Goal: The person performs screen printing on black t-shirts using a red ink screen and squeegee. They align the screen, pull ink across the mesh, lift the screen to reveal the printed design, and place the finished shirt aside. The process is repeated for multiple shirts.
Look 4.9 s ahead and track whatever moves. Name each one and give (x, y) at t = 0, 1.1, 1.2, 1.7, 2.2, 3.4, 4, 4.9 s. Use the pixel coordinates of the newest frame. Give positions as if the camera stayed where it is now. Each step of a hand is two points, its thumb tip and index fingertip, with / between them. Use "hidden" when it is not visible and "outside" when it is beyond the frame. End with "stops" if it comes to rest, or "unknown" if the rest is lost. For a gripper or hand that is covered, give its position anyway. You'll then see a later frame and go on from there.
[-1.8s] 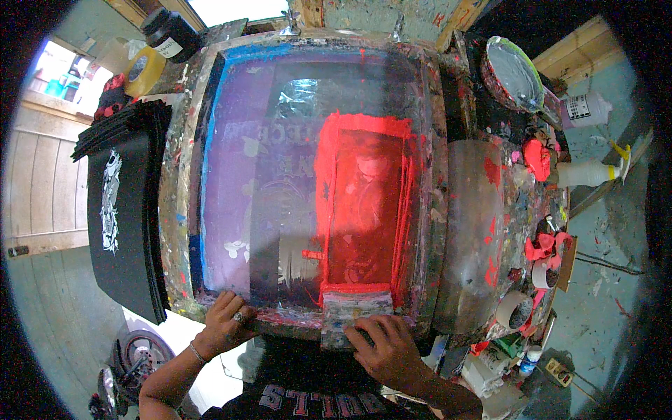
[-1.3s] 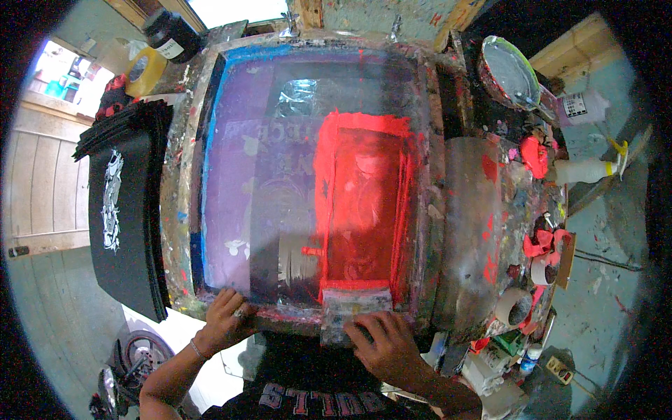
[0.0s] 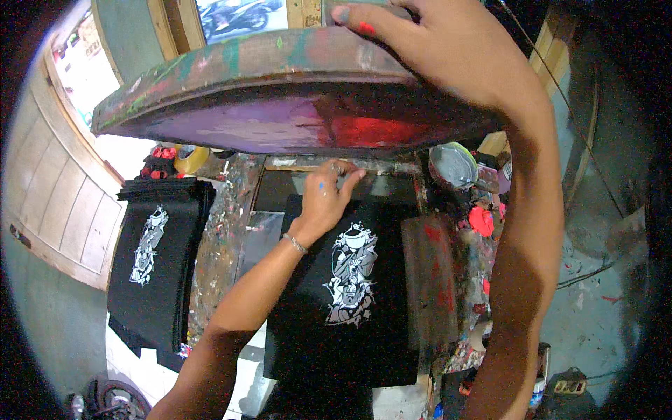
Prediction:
wooden screen printing frame with purple mesh: (299, 110) (337, 76) (339, 75) (336, 77) (337, 76) (337, 77) (335, 78) (325, 83)
left hand: (361, 173)/(349, 173) (356, 122)/(360, 113) (359, 121)/(360, 112) (350, 133)/(352, 122) (343, 133)/(340, 127) (345, 128)/(333, 122) (342, 121)/(331, 125) (335, 124)/(324, 125)
right hand: (335, 16)/(420, 57) outside outside outside outside outside outside outside

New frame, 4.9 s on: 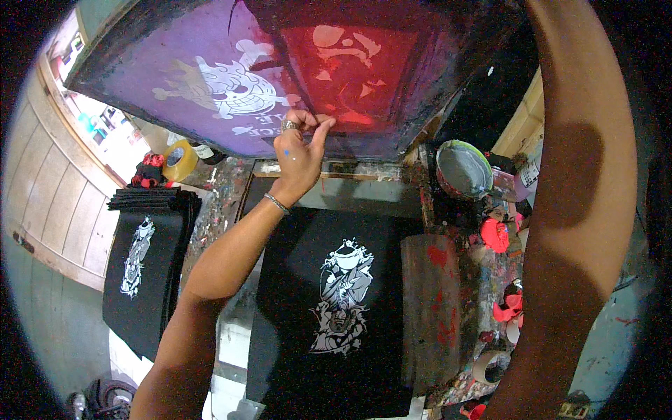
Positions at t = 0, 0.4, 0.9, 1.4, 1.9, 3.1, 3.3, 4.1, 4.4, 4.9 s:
wooden screen printing frame with purple mesh: (292, 69) (302, 61) (309, 58) (302, 60) (305, 59) (299, 58) (296, 58) (281, 55) (275, 56) (278, 60)
left hand: (327, 120)/(313, 123) (338, 113)/(321, 115) (344, 115)/(329, 117) (337, 114)/(321, 119) (344, 111)/(326, 113) (346, 108)/(327, 118) (346, 108)/(327, 114) (348, 106)/(321, 123) (342, 114)/(315, 135) (350, 125)/(323, 138)

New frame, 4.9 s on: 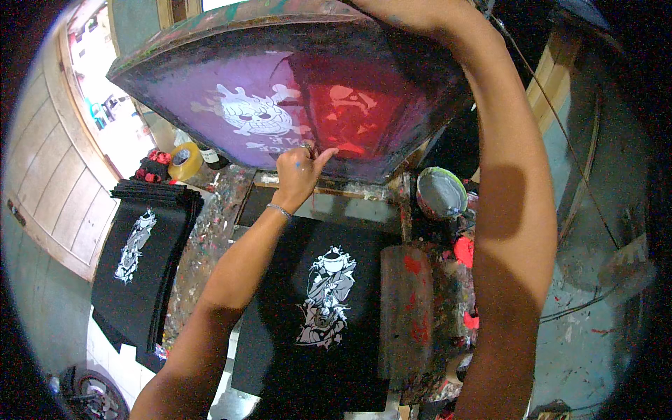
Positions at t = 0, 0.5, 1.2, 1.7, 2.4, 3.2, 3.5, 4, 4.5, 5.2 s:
wooden screen printing frame with purple mesh: (294, 101) (290, 101) (263, 200) (235, 281) (290, 280) stops
ink-stained squeegee: hidden hidden (369, 128) (318, 293) (319, 342) (339, 297) (341, 235) (318, 351) (335, 252) (345, 243)
left hand: (336, 151)/(312, 160) (314, 141)/(299, 156) (370, 351)/(361, 311) (221, 309)/(180, 257) (256, 372)/(249, 357) stops
right hand: outside/(377, 7) outside/(373, 8) (347, 131)/(415, 135) (299, 309)/(352, 281) (325, 352)/(325, 334) (349, 306)/(346, 291) (354, 241)/(347, 224) (335, 356)/(324, 340) (347, 256)/(342, 249) (356, 251)/(354, 238)

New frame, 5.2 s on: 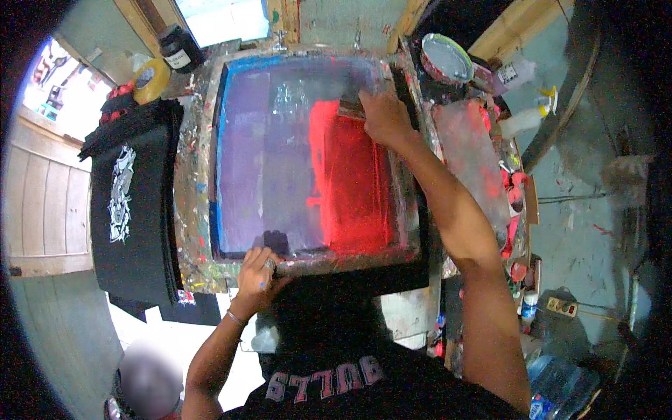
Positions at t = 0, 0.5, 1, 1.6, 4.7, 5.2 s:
ink-stained squeegee: (357, 109) (359, 224) (357, 222) (350, 131) hidden hidden
left hand: (287, 279)/(276, 267) (293, 274)/(281, 260) (297, 274)/(279, 259) (288, 278)/(279, 266) (467, 263)/(464, 236) (478, 255)/(472, 223)
right hand: (370, 115)/(365, 102) (375, 231)/(369, 220) (378, 226)/(367, 213) (369, 137)/(359, 122) unknown

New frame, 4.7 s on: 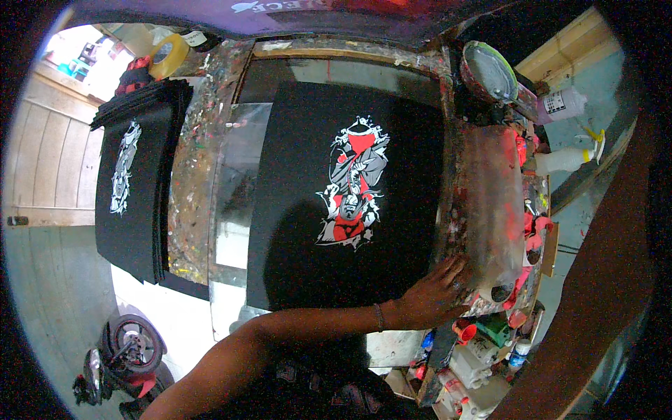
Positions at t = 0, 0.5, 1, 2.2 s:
left hand: (462, 310)/(468, 279) (476, 304)/(480, 267) (473, 284)/(480, 247) unknown

